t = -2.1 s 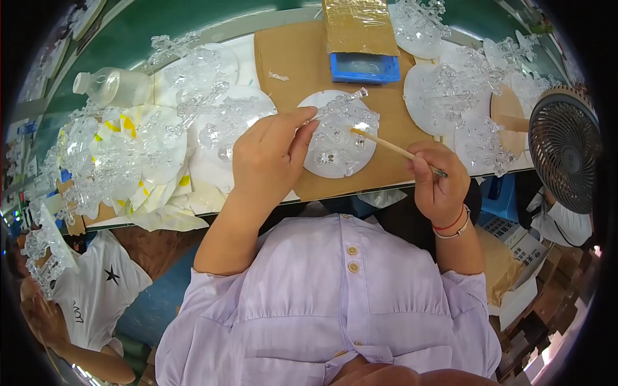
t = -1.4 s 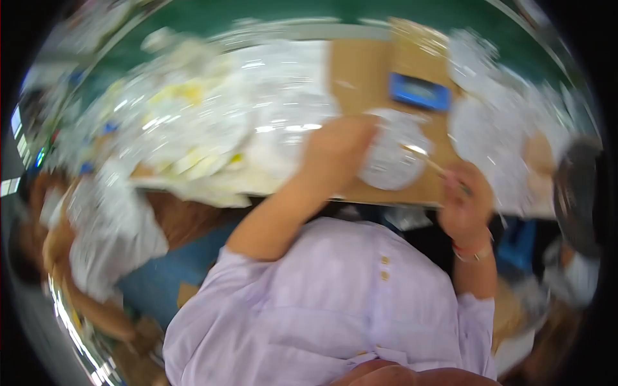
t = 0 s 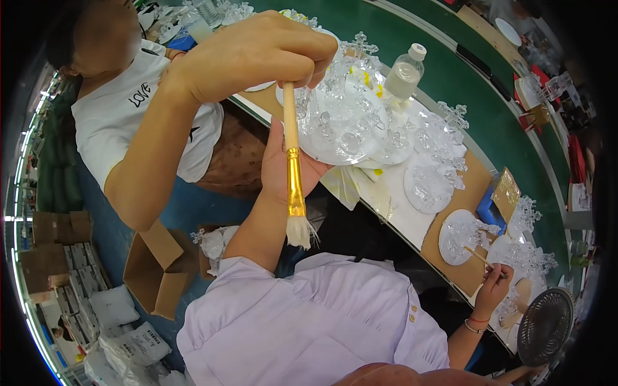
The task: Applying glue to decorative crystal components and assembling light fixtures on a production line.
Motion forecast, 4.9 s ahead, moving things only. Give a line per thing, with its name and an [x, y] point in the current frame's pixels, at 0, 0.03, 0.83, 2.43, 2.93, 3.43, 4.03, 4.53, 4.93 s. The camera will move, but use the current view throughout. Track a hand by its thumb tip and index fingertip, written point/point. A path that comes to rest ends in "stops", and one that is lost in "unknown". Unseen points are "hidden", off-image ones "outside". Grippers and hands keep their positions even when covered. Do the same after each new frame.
wooden-handled glue brush: [481, 259] [481, 259] [481, 261] [468, 261] [470, 274] [467, 269] [471, 255] [473, 237] [465, 241]
crystal ornament on round white base: [338, 116] [339, 116] [383, 145] hidden [474, 211] [474, 212] [476, 217] stops
left hand: [277, 118]/[316, 101] [278, 117]/[316, 100] [319, 126]/[357, 116] unknown
right hand: [497, 267]/[493, 269] [497, 267]/[493, 269] [495, 266]/[493, 268] [469, 307]/[481, 301] [475, 323]/[486, 315] [473, 316]/[483, 308] [468, 301]/[482, 301] [460, 285]/[474, 280] [457, 290]/[470, 285]

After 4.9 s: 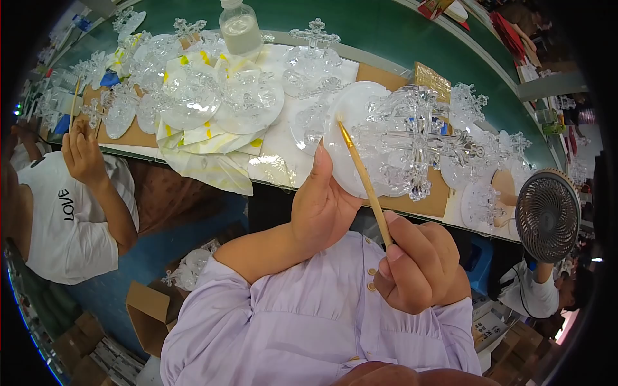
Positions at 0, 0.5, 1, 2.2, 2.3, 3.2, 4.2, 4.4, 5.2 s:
wooden-handled glue brush: [368, 187] [365, 207] [370, 220] [349, 253] [350, 258] [499, 227] [483, 191] [487, 199] [478, 224]
crystal ornament on round white base: [384, 141] [385, 142] hidden [358, 130] [369, 131] [531, 89] [438, 34] [448, 57] [448, 57]
right hand: [387, 254]/[396, 248] [376, 274]/[396, 272] [392, 284]/[405, 289] [379, 328]/[395, 322] [384, 331]/[399, 325] [480, 287]/[492, 280] [483, 243]/[491, 234] [482, 240]/[493, 236] [490, 252]/[494, 241]

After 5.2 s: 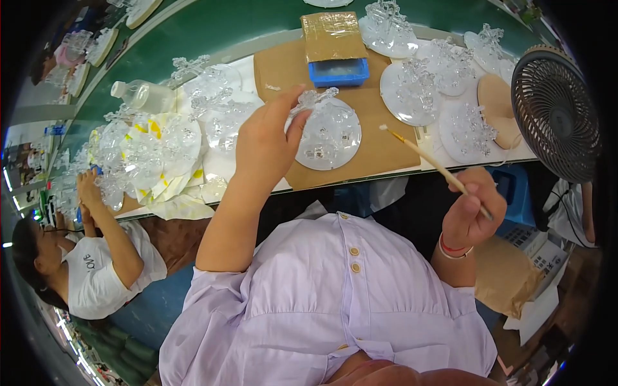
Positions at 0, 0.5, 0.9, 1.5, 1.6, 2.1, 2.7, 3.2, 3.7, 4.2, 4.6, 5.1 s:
wooden-handled glue brush: [435, 166] [378, 179] [358, 165] [362, 137] [355, 135] [328, 115] [320, 136] [315, 139] [348, 139] [392, 71] [344, 60] [339, 60]
crystal ornament on round white base: [324, 132] [325, 131] [324, 131] [323, 132] [323, 132] [321, 134] [322, 132] [320, 132] [327, 134] [314, 124] stops
left hand: [309, 113]/[303, 86] [299, 115]/[297, 100] [298, 122]/[297, 103] [300, 127]/[301, 104] [300, 127]/[300, 104] [299, 125]/[301, 104] [304, 120]/[302, 103] [305, 121]/[302, 104] [302, 121]/[300, 103] [283, 115]/[278, 100] [286, 124]/[282, 106] [285, 124]/[281, 106]
right hand: [467, 201]/[474, 181] [382, 196]/[394, 191] [368, 188]/[376, 181] [383, 145]/[385, 141] [375, 143]/[377, 141] [326, 113]/[339, 111] [308, 130]/[321, 131] [310, 136]/[319, 130] [352, 137]/[358, 133] [413, 69]/[417, 67] [346, 54]/[356, 54] [344, 54]/[350, 53]

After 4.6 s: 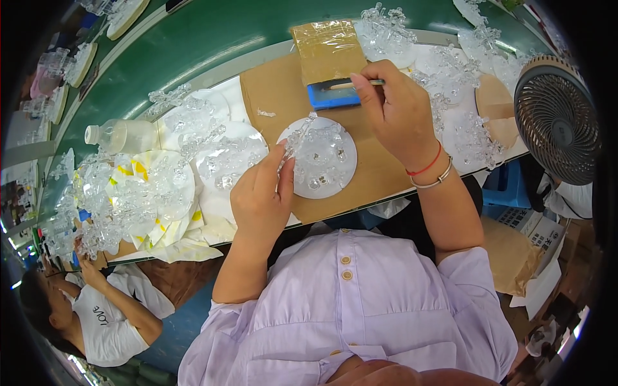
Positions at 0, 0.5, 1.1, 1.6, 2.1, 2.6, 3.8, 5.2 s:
wooden-handled glue brush: [351, 85] [348, 86] [425, 170] [391, 196] [388, 198] [382, 190] [354, 126] [375, 120]
left hand: [289, 160]/[285, 143] [288, 160]/[283, 142] [285, 159]/[278, 146] [282, 160]/[272, 146] [278, 158]/[268, 147] [278, 158]/[266, 145] [285, 156]/[278, 143] [283, 155]/[274, 143]
right hand: [355, 79]/[364, 77] [353, 80]/[360, 77] [470, 207]/[462, 191] [406, 208]/[409, 203] [399, 207]/[402, 204] [389, 201]/[396, 198] [341, 131]/[353, 122] [370, 115]/[382, 109]

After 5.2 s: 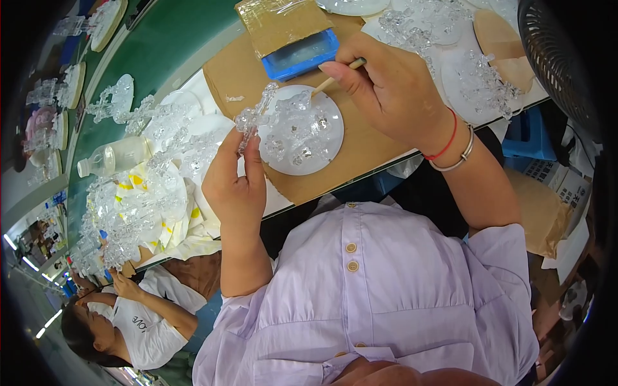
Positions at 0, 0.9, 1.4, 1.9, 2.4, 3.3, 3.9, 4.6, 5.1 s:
wooden-handled glue brush: [334, 78] [378, 125] [367, 160] [382, 168] [395, 161] [448, 159] [442, 179] [409, 130] [396, 136]
crystal ornament on round white base: [297, 130] [297, 130] [296, 130] [304, 136] [305, 134] [305, 134] [305, 134] [318, 138] [317, 137]
crystal ornament on round white base: [115, 99] [115, 99] [115, 99] [115, 99] [115, 99] [198, 39] [222, 68] stops
left hand: [254, 140]/[242, 130] [252, 140]/[237, 130] [253, 136]/[240, 128] [263, 147]/[249, 137] [266, 152]/[245, 136] [179, 25]/[167, 18] [245, 152]/[283, 126] [290, 174]/[283, 144] [303, 180]/[285, 138]
right hand: [325, 75]/[340, 64] [381, 129]/[391, 122] [376, 166]/[385, 163] [392, 169]/[398, 168] [414, 161]/[417, 158] [499, 184]/[488, 161] [481, 222]/[484, 195] [427, 139]/[424, 127] [407, 142]/[407, 132]

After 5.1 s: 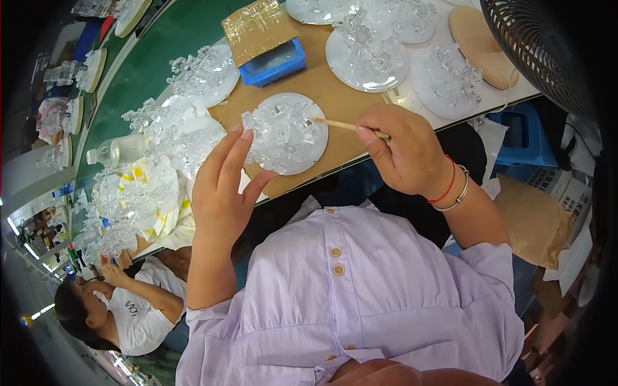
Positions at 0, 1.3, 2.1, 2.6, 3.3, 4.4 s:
wooden-handled glue brush: [350, 127] [356, 117] [357, 155] [357, 149] [346, 177] [347, 56]
left hand: [271, 171]/[249, 132] [266, 165]/[241, 122] [274, 168]/[250, 131] [265, 169]/[250, 151] [287, 169]/[271, 156] [284, 163]/[267, 154]
right hand: [362, 133]/[359, 123] [374, 118]/[372, 112] [376, 162]/[375, 161] [379, 158]/[375, 155] [366, 181]/[362, 181] [365, 50]/[373, 39]

